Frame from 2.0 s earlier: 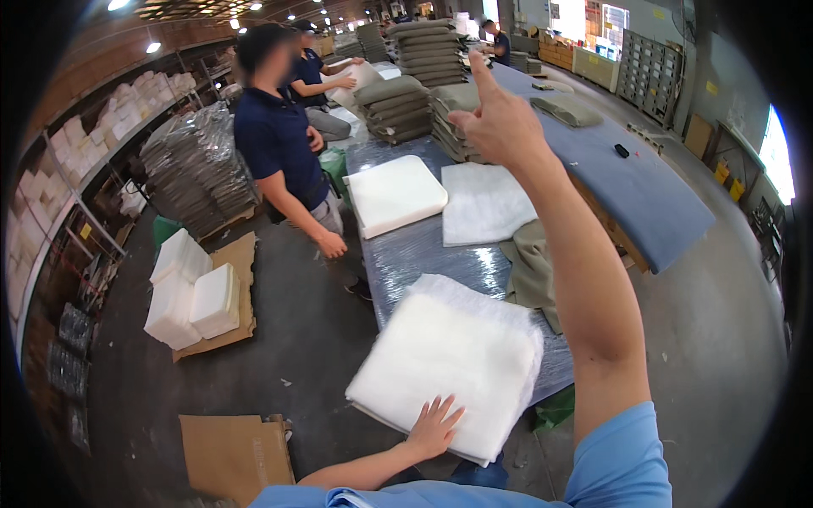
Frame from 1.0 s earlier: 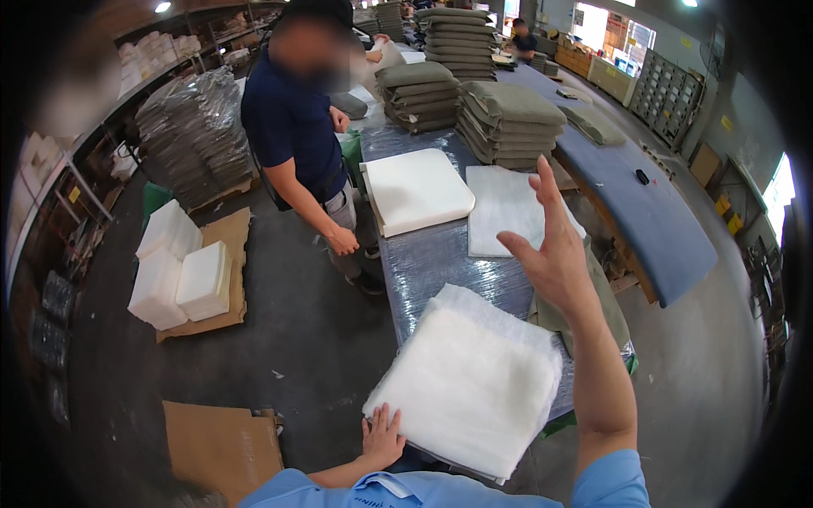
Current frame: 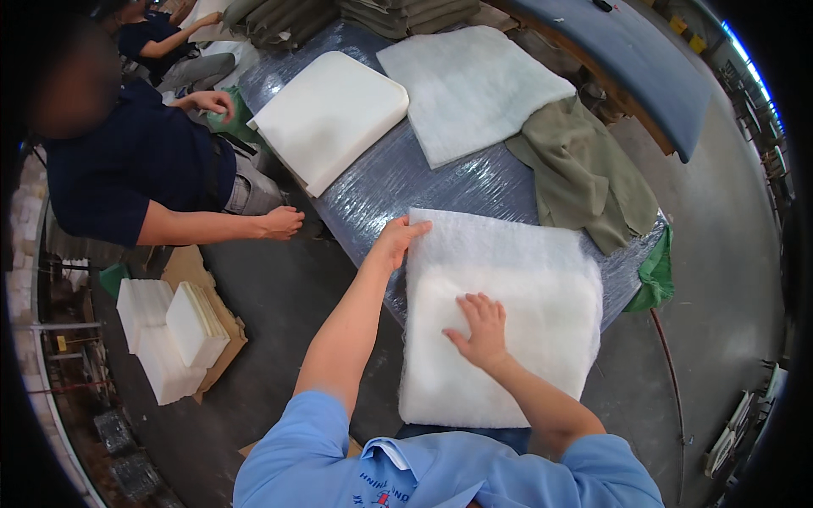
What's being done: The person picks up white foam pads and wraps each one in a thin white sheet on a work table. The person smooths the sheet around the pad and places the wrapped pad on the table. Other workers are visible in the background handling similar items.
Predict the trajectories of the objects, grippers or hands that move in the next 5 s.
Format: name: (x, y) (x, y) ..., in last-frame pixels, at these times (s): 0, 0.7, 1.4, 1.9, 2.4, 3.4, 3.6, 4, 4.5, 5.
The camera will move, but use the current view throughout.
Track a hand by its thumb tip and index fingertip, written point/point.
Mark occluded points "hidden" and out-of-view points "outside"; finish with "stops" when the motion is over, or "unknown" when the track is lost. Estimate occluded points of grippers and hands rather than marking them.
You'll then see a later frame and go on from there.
thin white batting sheet: (500, 317) (498, 329) (497, 334) (503, 332) (502, 332) (492, 341) (501, 355) (519, 359) stops
small white batting scrap: hidden hidden hidden hidden hidden hidden hidden (427, 375) (471, 376) (484, 364)
left hand: (431, 223)/(430, 220) (436, 237)/(435, 230) (426, 241)/(437, 245) (405, 250)/(422, 257) (415, 273)/(431, 283) (410, 297)/(402, 287) (425, 355)/(424, 344) (419, 369)/(425, 333) (461, 381)/(463, 375) (458, 358)/(458, 352)
right hand: (445, 334)/(459, 295) (421, 271)/(445, 236) (430, 267)/(433, 257) (431, 271)/(431, 267) (432, 274)/(432, 270) (467, 290)/(458, 287) (491, 350)/(485, 344) (464, 377)/(459, 356) (488, 383)/(487, 367) (503, 362)/(493, 347)

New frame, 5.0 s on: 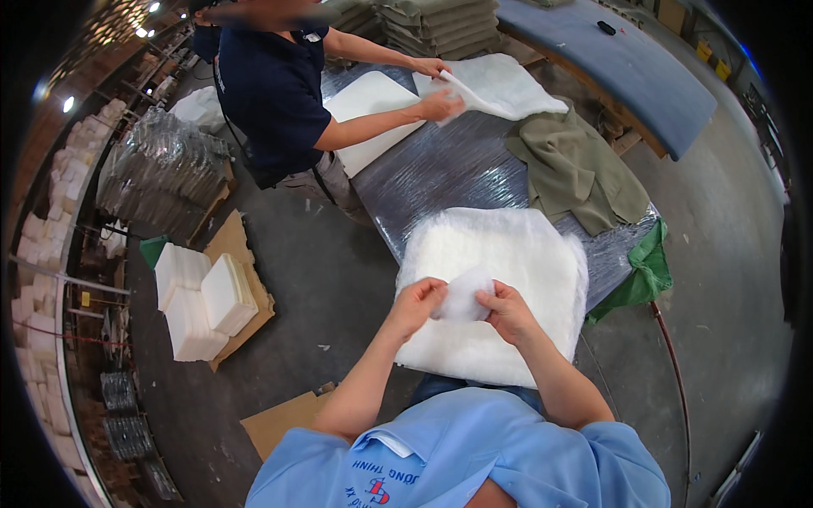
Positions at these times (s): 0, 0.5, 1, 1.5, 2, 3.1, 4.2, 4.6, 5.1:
thin white batting sheet: (495, 292) (484, 294) (485, 306) (494, 320) (492, 317) (494, 304) stops
small white batting scrap: (464, 297) (518, 311) (513, 219) (446, 250) (450, 248) (435, 247) stops
left hand: (441, 288)/(443, 286) (432, 228)/(426, 229) (469, 308)/(472, 297) (493, 339)/(496, 327) (487, 332)/(492, 322) (444, 278)/(437, 254) (436, 267)/(426, 267) (434, 264)/(426, 266) (412, 236)/(411, 237)
right hand: (477, 293)/(472, 284) (527, 307)/(526, 297) (508, 226)/(506, 212) (454, 250)/(446, 251) (451, 242)/(452, 239) (450, 240)/(445, 235) (442, 243)/(449, 235) (440, 238)/(447, 231) (439, 257)/(457, 238)

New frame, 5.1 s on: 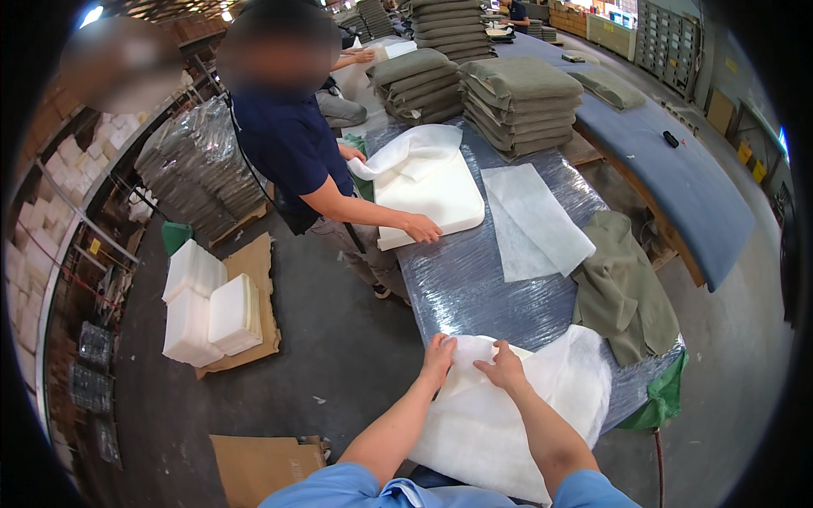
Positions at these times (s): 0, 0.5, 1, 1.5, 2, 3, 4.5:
thin white batting sheet: (521, 422) (521, 422) (521, 422) (521, 422) (521, 422) (521, 422) (507, 401)
small white batting scrap: (471, 352) (457, 344) (475, 356) (468, 342) hidden hidden hidden
left hand: (457, 337)/(455, 336) (455, 325)/(454, 322) (474, 337)/(478, 326) (461, 316)/(463, 303) (480, 340)/(477, 339) (480, 327)/(479, 321) (465, 337)/(449, 345)
right hand: (477, 364)/(499, 347) (475, 403)/(492, 400) (480, 395)/(491, 390) (459, 379)/(469, 351) (460, 381)/(471, 355) (464, 381)/(474, 349) (516, 408)/(526, 390)

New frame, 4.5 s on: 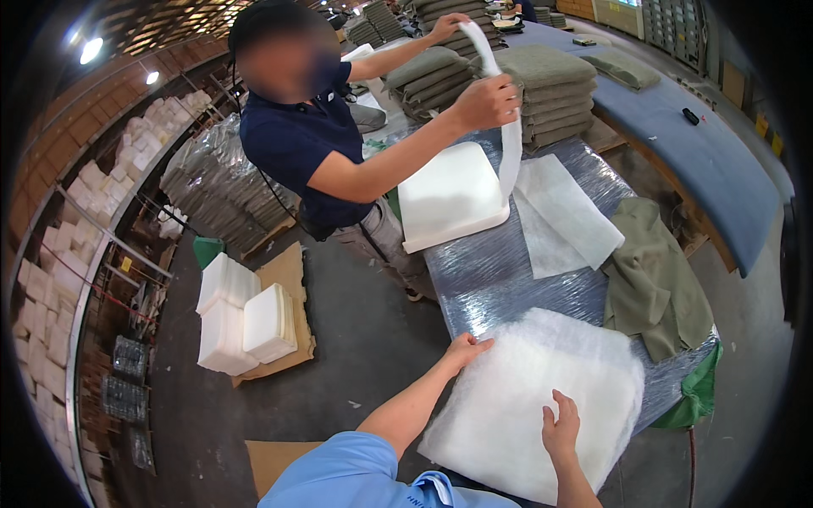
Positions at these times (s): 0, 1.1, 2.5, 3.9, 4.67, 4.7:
left hand: (493, 339)/(478, 347) (502, 386)/(508, 365) (481, 368)/(476, 362) (495, 336)/(491, 350) (481, 337)/(477, 347) (481, 336)/(480, 348)
right hand: (546, 410)/(555, 391) (514, 390)/(525, 363) (619, 407)/(631, 404) (615, 416)/(636, 415) (636, 380)/(624, 388) (638, 380)/(626, 388)

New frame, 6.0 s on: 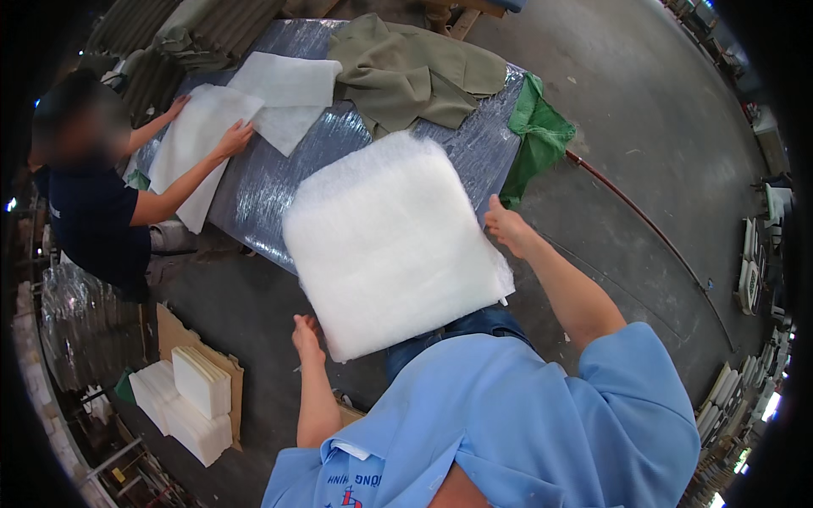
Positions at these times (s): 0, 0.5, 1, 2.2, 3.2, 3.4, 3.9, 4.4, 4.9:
white foam pad: (396, 254) (396, 254) (393, 254) (392, 253) (372, 224) (345, 183) (335, 234) (316, 255) (332, 271)
thin white batting sheet: (394, 244) (394, 244) (388, 245) (387, 241) (368, 205) (344, 160) (331, 225) (308, 259) (300, 332)
left hand: (295, 309)/(308, 311) (309, 325)/(328, 326) (328, 331)/(351, 329) (291, 228)/(288, 232) (210, 183)/(233, 182) (177, 165)/(199, 151) (188, 241)/(209, 214) (300, 274)/(313, 246) unknown
right hand: (492, 197)/(484, 218) (499, 217)/(490, 239) (499, 240)/(480, 261) (457, 163)/(458, 177) (493, 153)/(481, 146) (492, 176)/(488, 149) (442, 266)/(468, 215) (437, 326)/(425, 272) (356, 261)/(326, 244)

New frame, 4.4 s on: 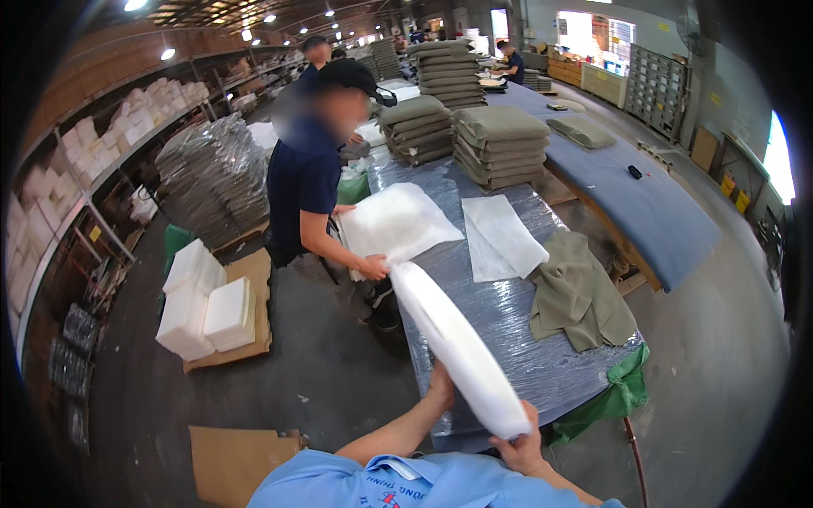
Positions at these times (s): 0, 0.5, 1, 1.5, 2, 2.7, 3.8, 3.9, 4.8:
white foam pad: (462, 349) (466, 364) (458, 360) (465, 364) (483, 371) (500, 379) (489, 372) (489, 373) (482, 360)
thin white batting sheet: (455, 347) (413, 373) (409, 371) (426, 376) (449, 367) (456, 365) (447, 372) stops
right hand: (492, 440)/(515, 406) (489, 369)/(479, 349) (468, 367)/(459, 345) (457, 327)/(446, 311) (465, 292)/(456, 336) (456, 316)/(446, 324) (425, 289)/(430, 302) (423, 290)/(428, 304) (461, 362)/(471, 378)

